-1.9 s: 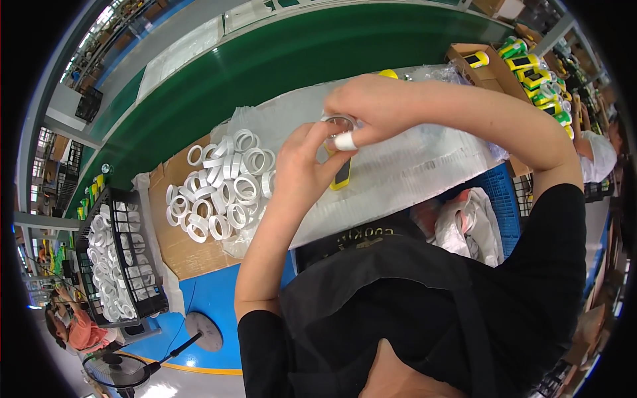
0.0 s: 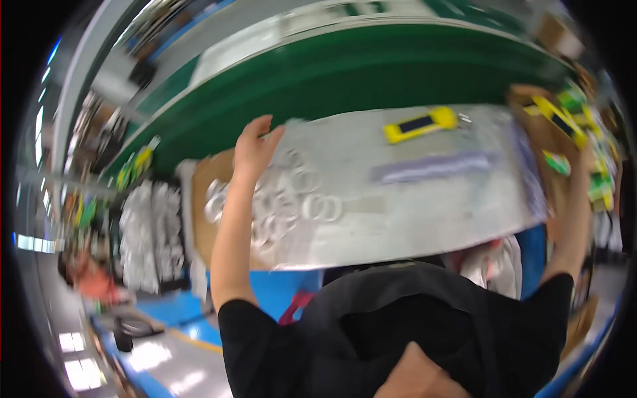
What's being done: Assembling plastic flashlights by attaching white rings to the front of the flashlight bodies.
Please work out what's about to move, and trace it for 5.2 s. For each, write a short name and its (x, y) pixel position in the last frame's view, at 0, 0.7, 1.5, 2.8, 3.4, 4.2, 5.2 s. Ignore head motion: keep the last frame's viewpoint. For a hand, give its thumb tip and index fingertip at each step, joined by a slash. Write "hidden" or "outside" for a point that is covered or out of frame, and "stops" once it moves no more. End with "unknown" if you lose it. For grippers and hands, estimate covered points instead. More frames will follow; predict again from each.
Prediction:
yellow and green flashlight: (558, 119) (526, 128) stops
yellow and green flashlight: (420, 125) (402, 117) (359, 273) (394, 245) (317, 219) (346, 211) (360, 236)
white plastic ring: hidden hidden hidden hidden hidden (319, 182) (368, 178)
left hand: (267, 143)/(255, 131) (393, 141)/(381, 127) (355, 186)/(358, 172) (370, 222)/(378, 197) (250, 155)/(225, 146) (328, 204)/(316, 188) (376, 201)/(370, 181)
right hand: (558, 135)/(559, 131) (414, 112)/(419, 127) (378, 241)/(357, 215) (373, 219)/(363, 206) (339, 192)/(331, 170) (329, 198)/(326, 172) (395, 181)/(378, 174)

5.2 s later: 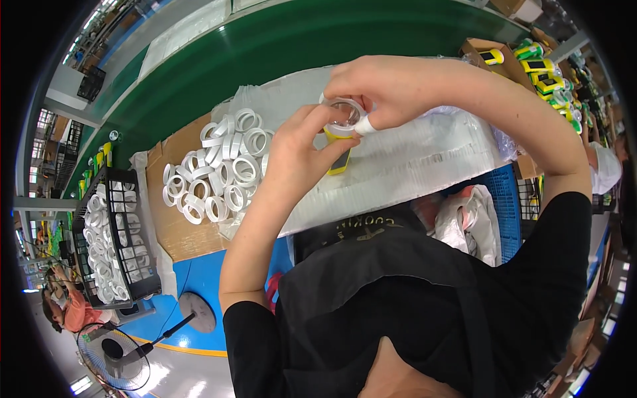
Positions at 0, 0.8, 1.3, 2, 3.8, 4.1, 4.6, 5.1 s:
yellow and green flashlight: (339, 149) (338, 152) (336, 151) (336, 148) hidden hidden hidden (515, 78)
yellow and green flashlight: (108, 155) (108, 155) (108, 155) (108, 155) (111, 147) (116, 136) (222, 86) (362, 189)
white plastic ring: (342, 115) (342, 115) (336, 110) (339, 108) hidden hidden hidden (535, 92)
left hand: (352, 141)/(344, 117) (350, 134)/(343, 112) (348, 135)/(338, 111) (344, 128)/(337, 105) (116, 163)/(108, 170) (129, 141)/(124, 158) (293, 117)/(274, 109) (339, 138)/(343, 109)
right hand: (372, 119)/(353, 110) (338, 133)/(351, 99) (337, 127)/(350, 91) (340, 127)/(345, 101) (481, 27)/(495, 18) (329, 24)/(323, 17) (271, 48)/(269, 49) (335, 189)/(332, 182)

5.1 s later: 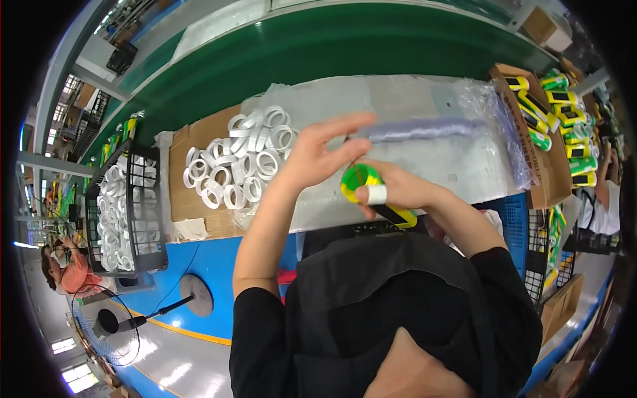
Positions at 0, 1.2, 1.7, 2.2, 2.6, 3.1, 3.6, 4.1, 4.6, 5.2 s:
yellow and green flashlight: (378, 197) (405, 190) (377, 209) (362, 152) (360, 151) (375, 152) (382, 159) (376, 163) (373, 159) (375, 140)
white plastic ring: hidden hidden hidden (298, 158) (336, 127) (367, 122) (383, 119) (378, 118) (371, 112) (359, 114)
left hand: (363, 147)/(370, 120) (366, 145)/(363, 118) (360, 175)/(378, 160) (311, 172)/(303, 160) (348, 157)/(340, 136) (368, 155)/(367, 126) (387, 145)/(385, 122) (386, 141)/(381, 118) (379, 137)/(374, 112) (360, 131)/(352, 115)
right hand: (353, 194)/(350, 187) (396, 163)/(381, 153) (364, 176)/(350, 165) (355, 135)/(349, 112) (337, 147)/(336, 121) (378, 142)/(374, 104) (401, 133)/(395, 119) (373, 136)/(389, 104) (363, 125)/(385, 104) (349, 154)/(354, 128)

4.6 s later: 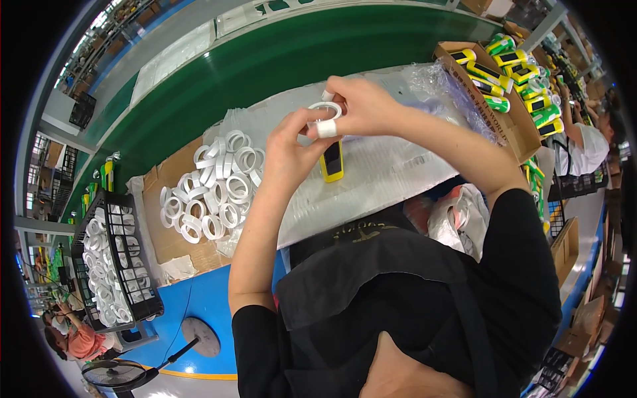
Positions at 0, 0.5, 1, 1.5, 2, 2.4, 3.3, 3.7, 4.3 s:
yellow and green flashlight: (331, 154) (327, 141) (392, 165) (390, 163) (352, 156) (350, 163) (514, 118) (507, 117) hidden
white plastic ring: (324, 114) (317, 119) (370, 117) (379, 122) (342, 108) (340, 121) (522, 95) hidden hidden
left hand: (337, 137)/(327, 114) (319, 136)/(308, 122) (351, 101)/(368, 103) (357, 107)/(375, 109) (335, 107)/(350, 108) (343, 118)/(356, 120) (414, 94)/(403, 69) (353, 123)/(345, 100) (266, 143)/(255, 126)
right hand: (319, 129)/(337, 104) (312, 160)/(313, 135) (384, 158)/(355, 176) (390, 144)/(366, 197) (348, 182)/(342, 176) (333, 197)/(336, 192) (501, 119)/(489, 120) (506, 108)/(510, 107) (483, 68)/(474, 49)

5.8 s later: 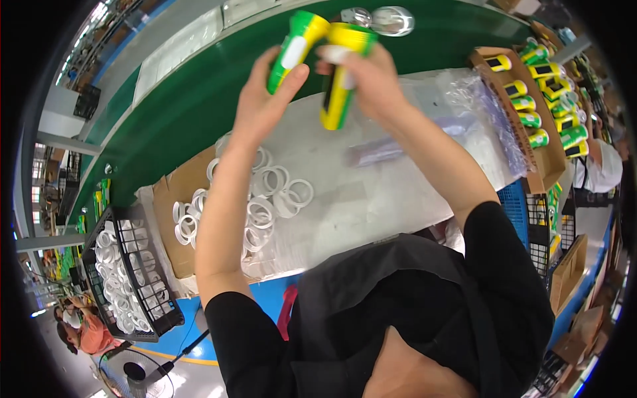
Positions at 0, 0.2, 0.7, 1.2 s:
yellow and green flashlight: (343, 78) (442, 132) (387, 210) (376, 215)
yellow and green flashlight: (294, 52) (368, 89) (373, 114) (373, 114)
left hand: (311, 76)/(278, 58) (364, 108)/(346, 85) (378, 158)/(386, 145) (361, 189)/(366, 158)
right hand: (330, 54)/(324, 45) (434, 97)/(423, 94) (389, 224)/(372, 202) (368, 206)/(356, 186)

